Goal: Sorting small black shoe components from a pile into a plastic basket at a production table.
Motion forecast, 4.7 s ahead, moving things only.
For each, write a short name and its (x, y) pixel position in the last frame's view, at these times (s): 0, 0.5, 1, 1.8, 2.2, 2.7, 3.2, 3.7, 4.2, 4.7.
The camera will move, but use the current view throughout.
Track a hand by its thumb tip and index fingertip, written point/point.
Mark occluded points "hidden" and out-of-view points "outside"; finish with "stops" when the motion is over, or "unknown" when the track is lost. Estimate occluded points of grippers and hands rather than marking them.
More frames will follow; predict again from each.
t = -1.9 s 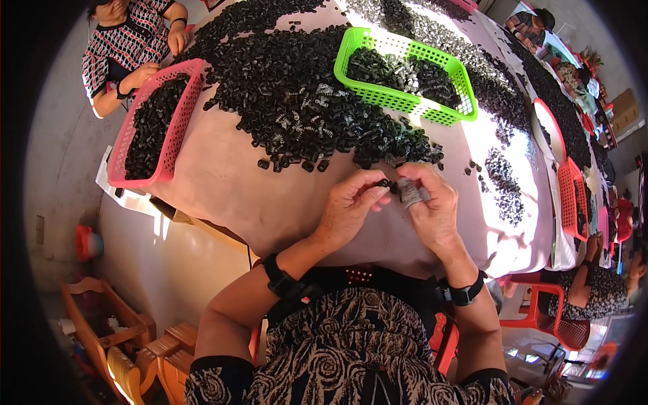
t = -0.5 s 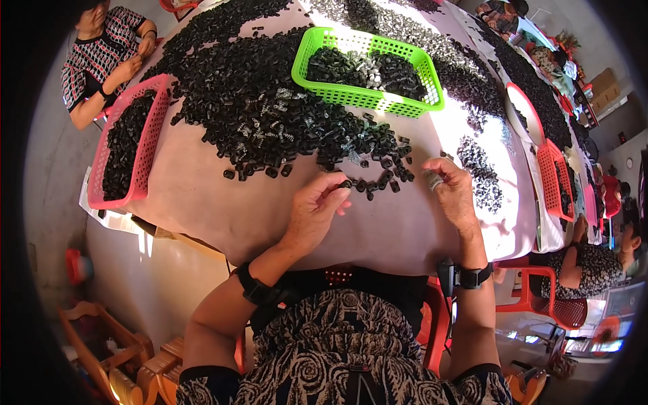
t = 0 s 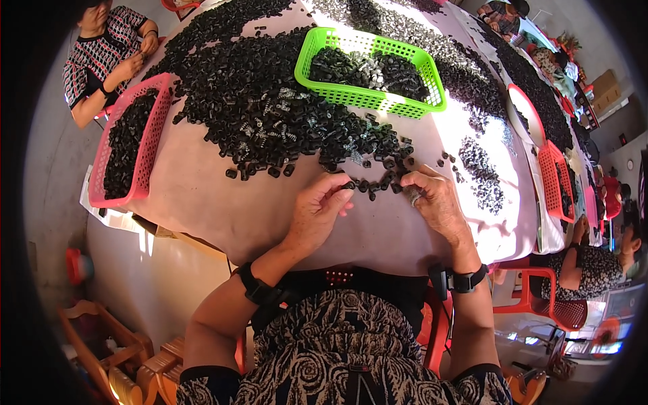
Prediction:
small black plastic shoe component: (350, 186) (352, 187) (354, 191) (354, 190) (359, 195) (361, 199) (366, 201) (371, 208) (383, 231) hidden
small black plastic shoe component: (397, 187) (397, 187) (396, 189) (362, 186) (366, 191) (367, 197) hidden hidden hidden hidden
right hand: (416, 190)/(408, 181) (423, 194)/(409, 181) (413, 195)/(406, 185) (374, 195)/(369, 182) (383, 199)/(373, 186) (383, 201)/(374, 190) (384, 208)/(376, 200) (389, 210)/(380, 208) (389, 230)/(369, 233) (381, 231)/(379, 234)

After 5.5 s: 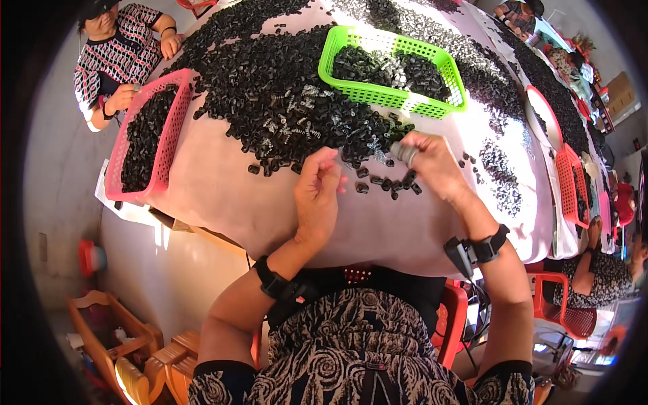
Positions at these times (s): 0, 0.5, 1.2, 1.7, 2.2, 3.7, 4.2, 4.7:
small black plastic shoe component: hidden hidden hidden (375, 196) (361, 175) (371, 181) stops
small black plastic shoe component: hidden hidden hidden hidden (389, 162) (381, 185) stops
left hand: (334, 167)/(337, 153) (338, 169)/(340, 156) (367, 185)/(369, 176) (378, 204)/(383, 198) (359, 182)/(363, 172) (368, 187)/(374, 177) (370, 188)/(377, 182) (371, 191)/(377, 184)
right hand: (396, 149)/(400, 155) (376, 180)/(368, 169) (382, 193)/(375, 183) (415, 194)/(418, 189) (406, 170)/(397, 159) (392, 183)/(390, 177) (391, 190)/(383, 178) (388, 192)/(383, 179)

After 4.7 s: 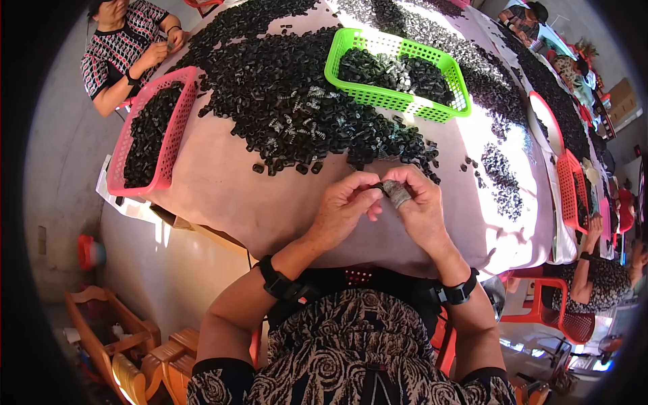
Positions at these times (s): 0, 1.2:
right hand: (391, 194)/(387, 181) (434, 184)/(427, 164)

